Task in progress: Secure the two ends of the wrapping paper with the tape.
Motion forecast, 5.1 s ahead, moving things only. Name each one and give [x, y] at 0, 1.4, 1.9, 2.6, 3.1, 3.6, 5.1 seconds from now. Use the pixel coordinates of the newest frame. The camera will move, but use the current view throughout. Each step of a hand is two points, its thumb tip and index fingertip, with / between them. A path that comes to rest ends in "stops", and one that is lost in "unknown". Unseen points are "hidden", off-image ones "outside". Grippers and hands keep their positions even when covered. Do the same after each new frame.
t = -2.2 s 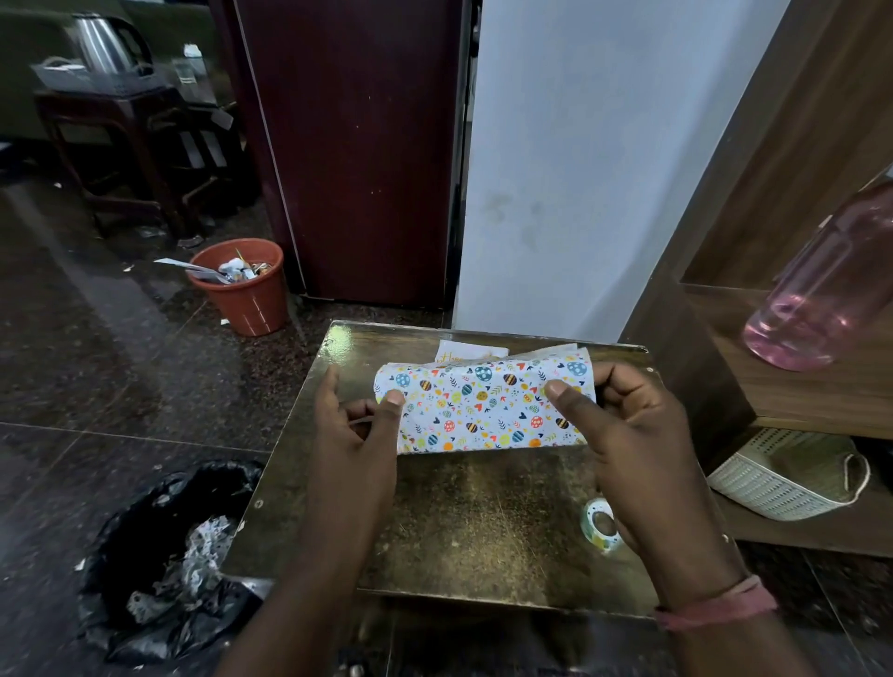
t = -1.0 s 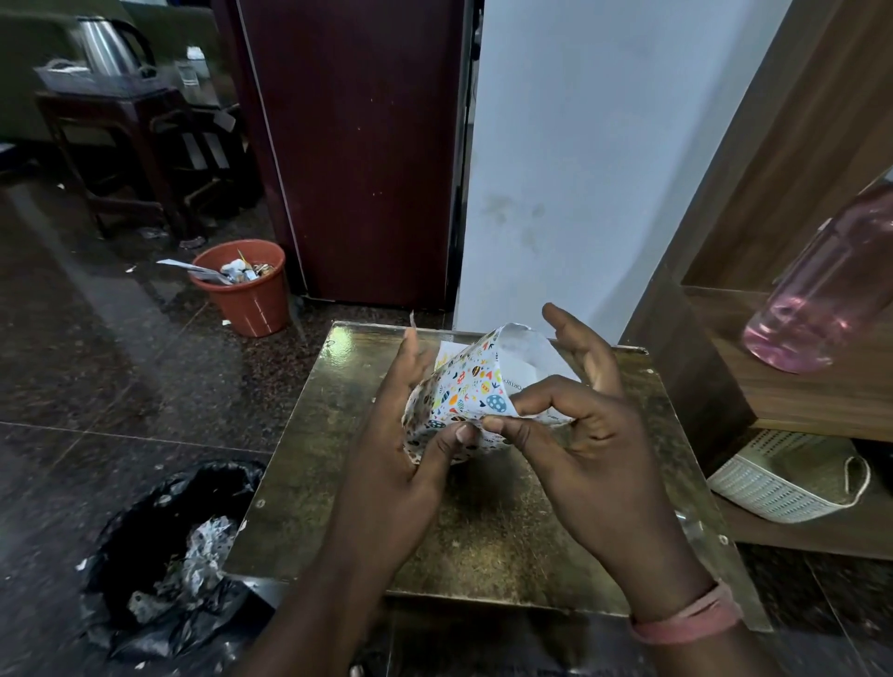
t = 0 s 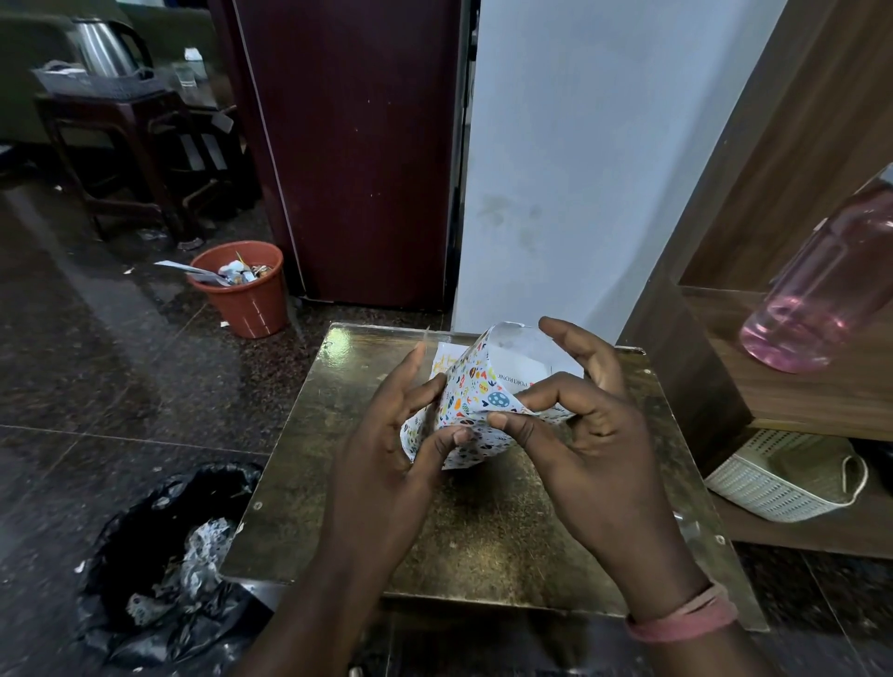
strip of clear tape: [426, 335] [431, 316] [440, 317] [447, 323] [427, 315] [429, 334] [429, 315]
left hand: [462, 427]/[434, 347] [457, 424]/[424, 331] [457, 427]/[434, 331] [448, 431]/[450, 351] [455, 418]/[416, 327] [464, 419]/[417, 345] [442, 397]/[431, 330]
right hand: [496, 416]/[515, 418] [495, 414]/[572, 356] [499, 413]/[534, 377] [493, 424]/[517, 380] [495, 421]/[504, 387] [494, 408]/[501, 390] [481, 422]/[507, 373]

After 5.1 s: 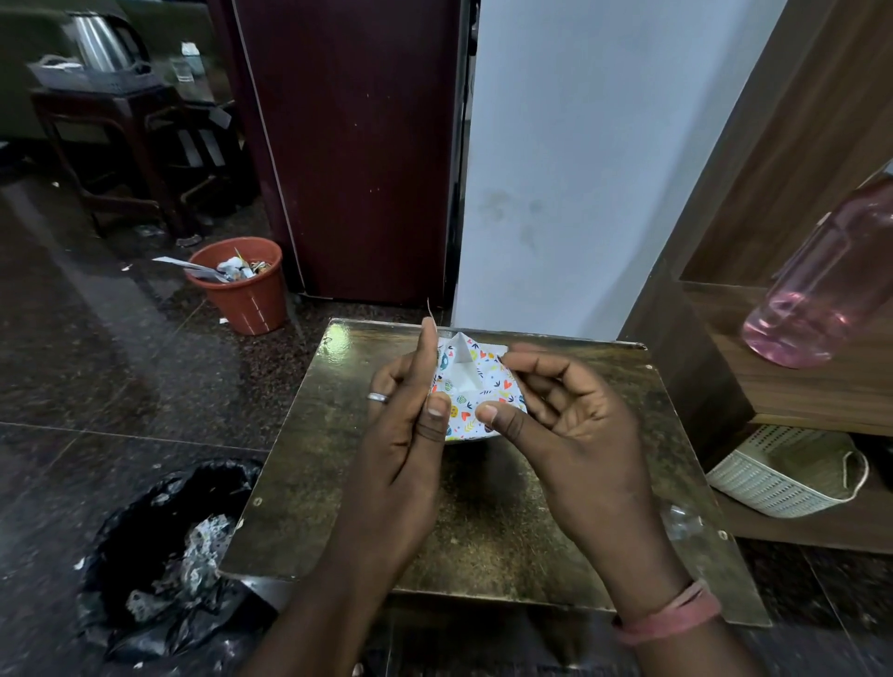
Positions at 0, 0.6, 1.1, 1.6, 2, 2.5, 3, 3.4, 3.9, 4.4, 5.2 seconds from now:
box wrapped in colorful patterned paper: [472, 389] [463, 393] [459, 403] [453, 412] [458, 423] [455, 427] [454, 429] [457, 427] [458, 422] [461, 428] [465, 424]
strip of clear tape: [430, 309] [424, 310] [438, 319] hidden hidden hidden hidden hidden [473, 373] hidden hidden
left hand: [444, 392]/[432, 324] [427, 391]/[426, 330] [418, 386]/[438, 339] [428, 391]/[441, 372] [436, 397]/[446, 396] [431, 401]/[444, 394] [428, 414]/[447, 403] [437, 396]/[447, 400] [442, 402]/[450, 371] [455, 413]/[462, 385] [463, 421]/[473, 379]
right hand: [483, 417]/[509, 367] [476, 411]/[491, 353] [465, 424]/[468, 369] [461, 428]/[462, 381] [466, 433]/[462, 407] [473, 421]/[459, 405] [476, 426]/[461, 416] [485, 425]/[464, 421] [478, 410]/[495, 375] [469, 416]/[475, 389] [472, 422]/[478, 394]

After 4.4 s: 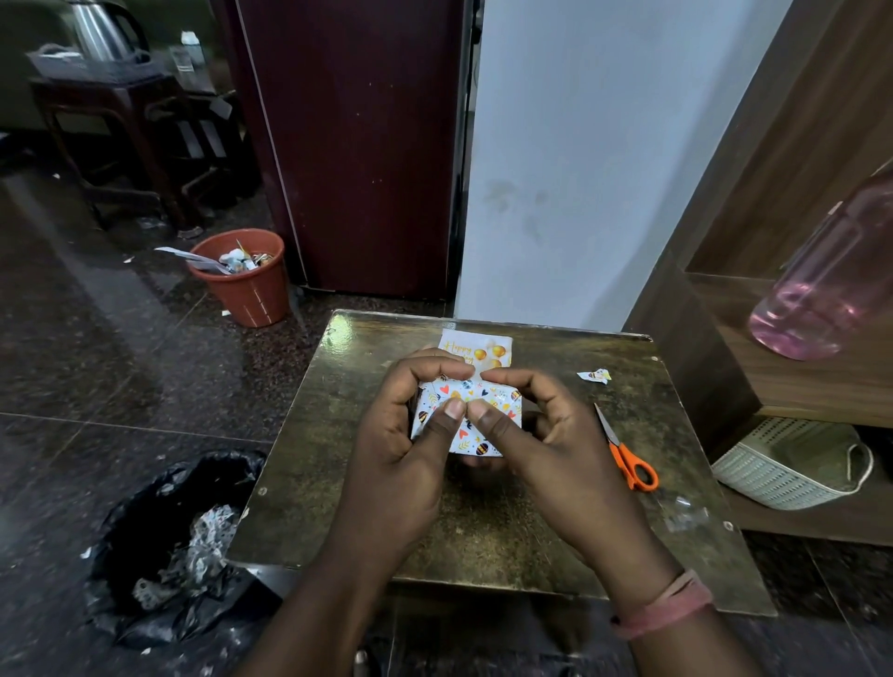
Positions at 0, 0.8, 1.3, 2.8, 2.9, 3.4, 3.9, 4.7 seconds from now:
box wrapped in colorful patterned paper: [467, 417] [471, 414] [449, 356] [485, 407] stops
left hand: [461, 403]/[468, 375] [469, 410]/[479, 368] [445, 389]/[405, 344] [484, 477]/[476, 383] [483, 470]/[478, 378] [490, 416]/[458, 341] [487, 418]/[461, 349] [491, 414]/[464, 355]
right hand: [475, 405]/[481, 379] [478, 411]/[484, 384] [466, 429]/[476, 417] [485, 389]/[515, 322] [486, 388]/[517, 322] [511, 378]/[507, 329] [549, 356]/[517, 345] [546, 432]/[547, 427]

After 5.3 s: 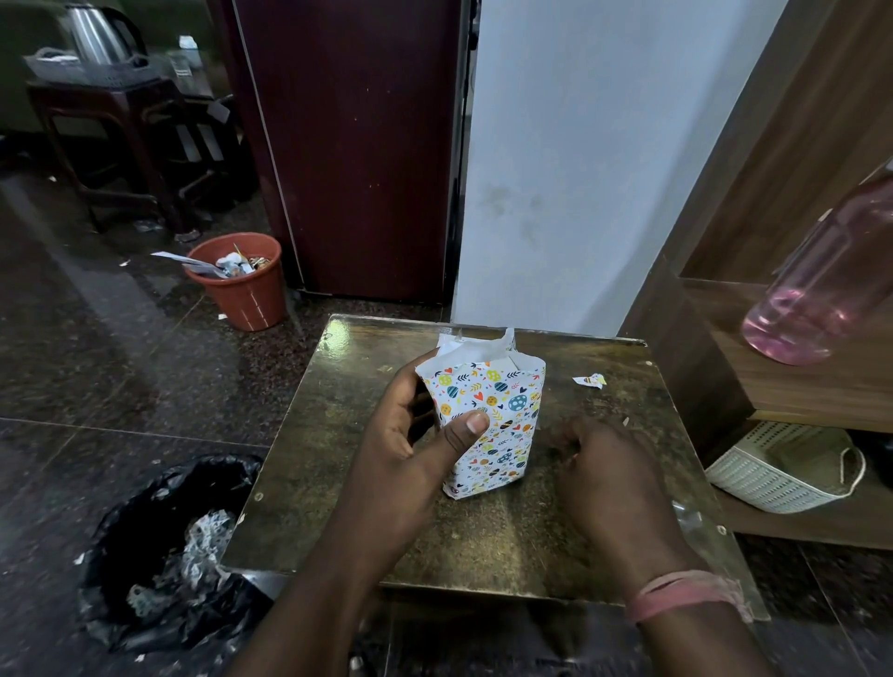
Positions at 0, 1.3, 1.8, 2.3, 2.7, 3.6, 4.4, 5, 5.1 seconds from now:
orange-handled scissors: hidden [582, 468] hidden hidden hidden [640, 448] stops
left hand: [486, 423]/[460, 362] [482, 424]/[452, 354] [490, 424]/[433, 356] [482, 417]/[456, 379] [480, 420]/[456, 364] [466, 420]/[434, 332] [487, 426]/[437, 335] [471, 408]/[421, 336] [467, 413]/[428, 340]
right hand: [579, 471]/[554, 451] [597, 460]/[590, 449] [547, 369]/[520, 366] [529, 386]/[504, 378] [516, 399]/[519, 363] [457, 407]/[482, 382] [476, 393]/[526, 337] [480, 403]/[510, 376] [480, 403]/[504, 382]

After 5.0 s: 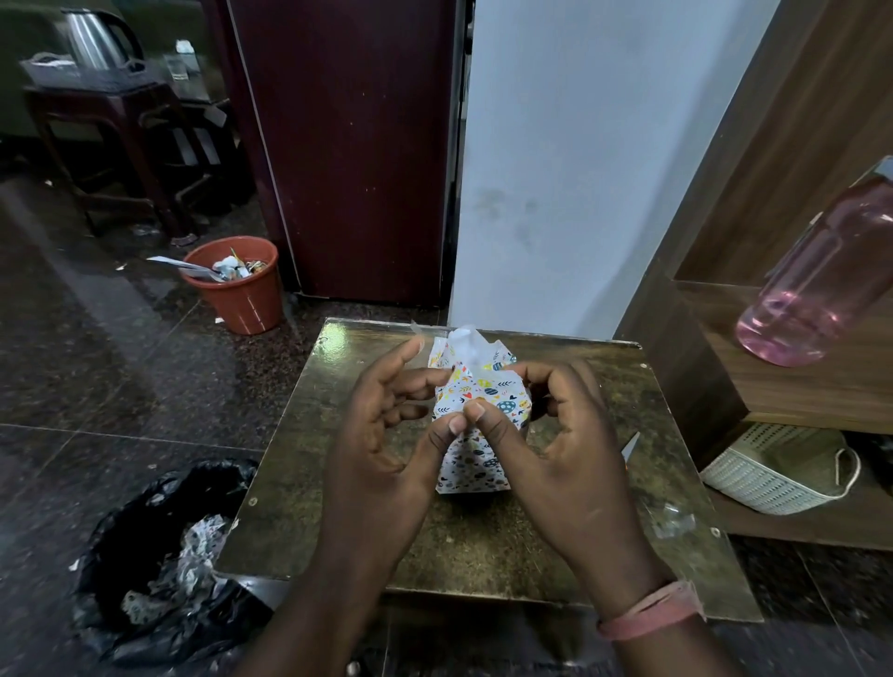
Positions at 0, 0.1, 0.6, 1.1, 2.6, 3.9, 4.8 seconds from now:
left hand: [464, 412]/[414, 340] [460, 416]/[421, 344] [464, 409]/[435, 366] [459, 404]/[444, 364] [468, 409]/[459, 354] [476, 398]/[471, 354] [490, 407]/[471, 347]
right hand: [473, 406]/[503, 379] [473, 407]/[497, 386] [481, 401]/[491, 409] [485, 397]/[490, 410] [487, 405]/[486, 366] [487, 367]/[491, 351] [500, 351]/[491, 358]

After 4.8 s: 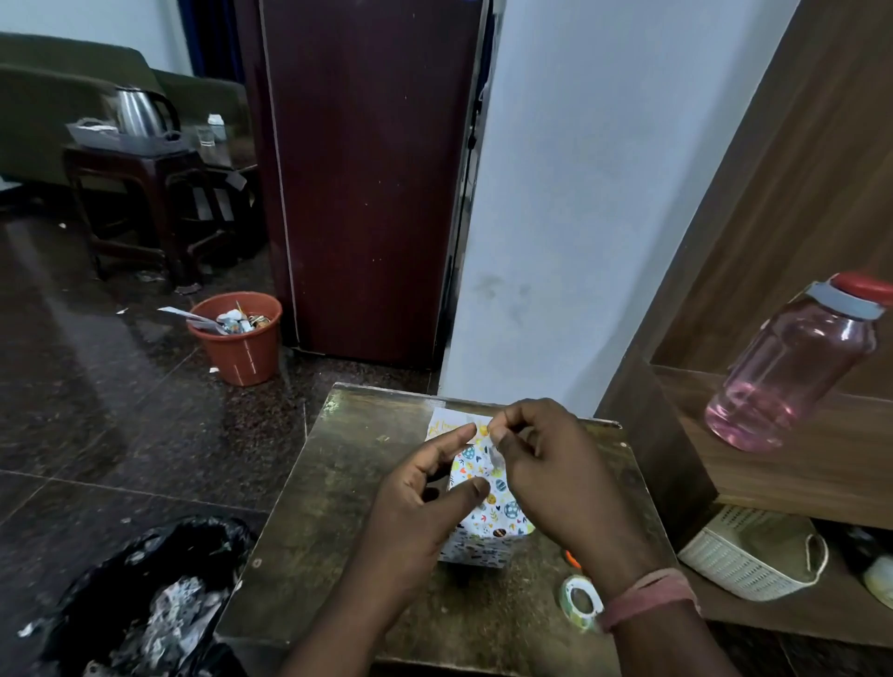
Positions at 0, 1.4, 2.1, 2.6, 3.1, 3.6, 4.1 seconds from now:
left hand: [490, 481]/[474, 425] [481, 481]/[473, 423] [490, 486]/[473, 423] [489, 492]/[478, 434] [495, 493]/[481, 439] [488, 484]/[481, 446] [492, 486]/[481, 451]
right hand: [499, 430]/[492, 437] [536, 419]/[517, 401] [508, 430]/[489, 424] [511, 484]/[500, 439] [500, 463]/[505, 444] [486, 501]/[495, 450] [501, 488]/[498, 466]

